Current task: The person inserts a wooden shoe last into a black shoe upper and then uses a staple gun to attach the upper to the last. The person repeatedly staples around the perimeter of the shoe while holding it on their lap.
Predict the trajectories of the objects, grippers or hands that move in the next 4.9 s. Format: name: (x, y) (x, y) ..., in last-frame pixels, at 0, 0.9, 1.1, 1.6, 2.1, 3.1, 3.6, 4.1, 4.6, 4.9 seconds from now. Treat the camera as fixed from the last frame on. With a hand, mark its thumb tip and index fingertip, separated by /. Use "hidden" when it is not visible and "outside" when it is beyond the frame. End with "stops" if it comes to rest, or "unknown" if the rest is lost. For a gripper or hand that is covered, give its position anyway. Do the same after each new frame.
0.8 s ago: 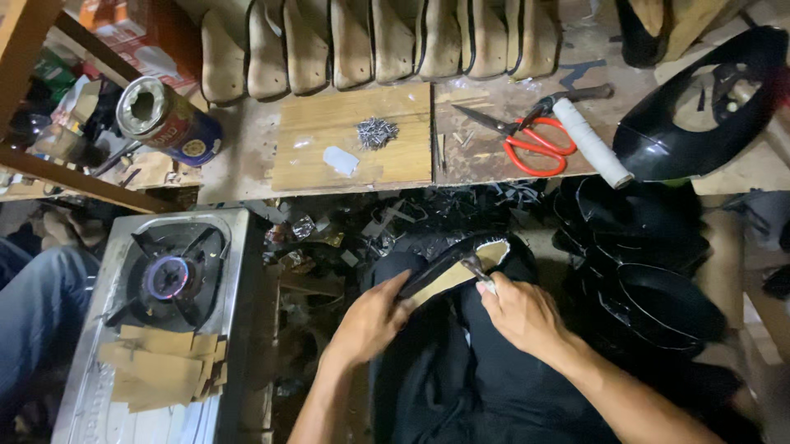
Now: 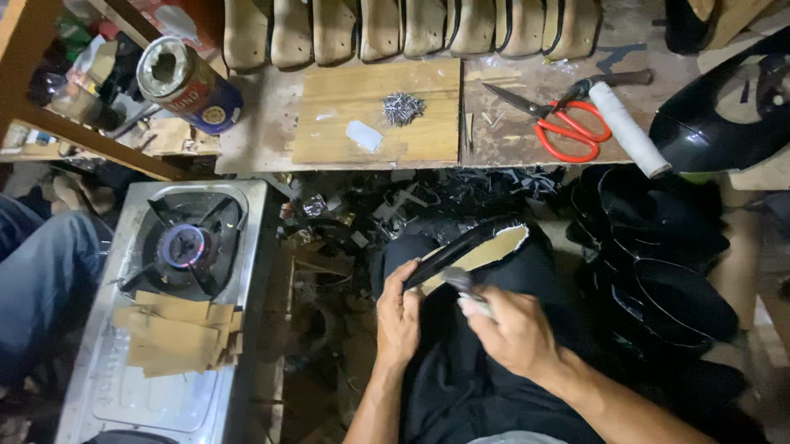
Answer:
black shoe upper on a wooden last: (469, 253) (487, 353) (492, 361) (486, 363) (488, 367) (489, 356) (483, 362) (482, 365) (498, 372) (490, 369)
metal lasting pliers with white-wrapped handles: (469, 294) (520, 350) (525, 342) (518, 344) (494, 334) (498, 311) (499, 326) (496, 332) (512, 339) (504, 340)
left hand: (411, 292)/(417, 266) (472, 283)/(480, 281) (472, 283)/(486, 292) (456, 283)/(473, 295) (455, 282)/(471, 294) (486, 319)/(470, 264) (470, 311)/(468, 274) (470, 318)/(471, 287) (481, 331)/(483, 293) (472, 335)/(482, 289)
right hand: (472, 304)/(480, 301) (525, 361)/(522, 362) (524, 352)/(524, 354) (516, 354)/(511, 344) (491, 339)/(502, 341) (522, 335)/(503, 290) (503, 342)/(494, 302) (504, 352)/(500, 306) (531, 367)/(510, 313) (513, 361)/(508, 324)

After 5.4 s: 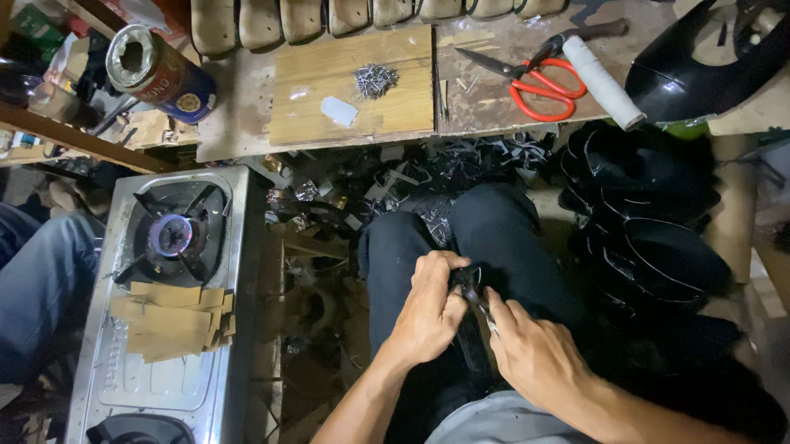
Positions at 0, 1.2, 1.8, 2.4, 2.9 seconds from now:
black shoe upper on a wooden last: (470, 331) (467, 320) (422, 252) (416, 258) (420, 261)
metal lasting pliers with white-wrapped handles: (485, 312) (530, 340) (449, 277) (429, 287) (438, 303)
left hand: (456, 296)/(463, 263) (421, 247)/(444, 255) (406, 270)/(398, 238) (392, 269)/(386, 242) (401, 283)/(400, 255)
right hand: (495, 333)/(491, 289) (499, 327)/(502, 318) (450, 290)/(440, 269) (438, 305)/(426, 272) (437, 317)/(433, 292)

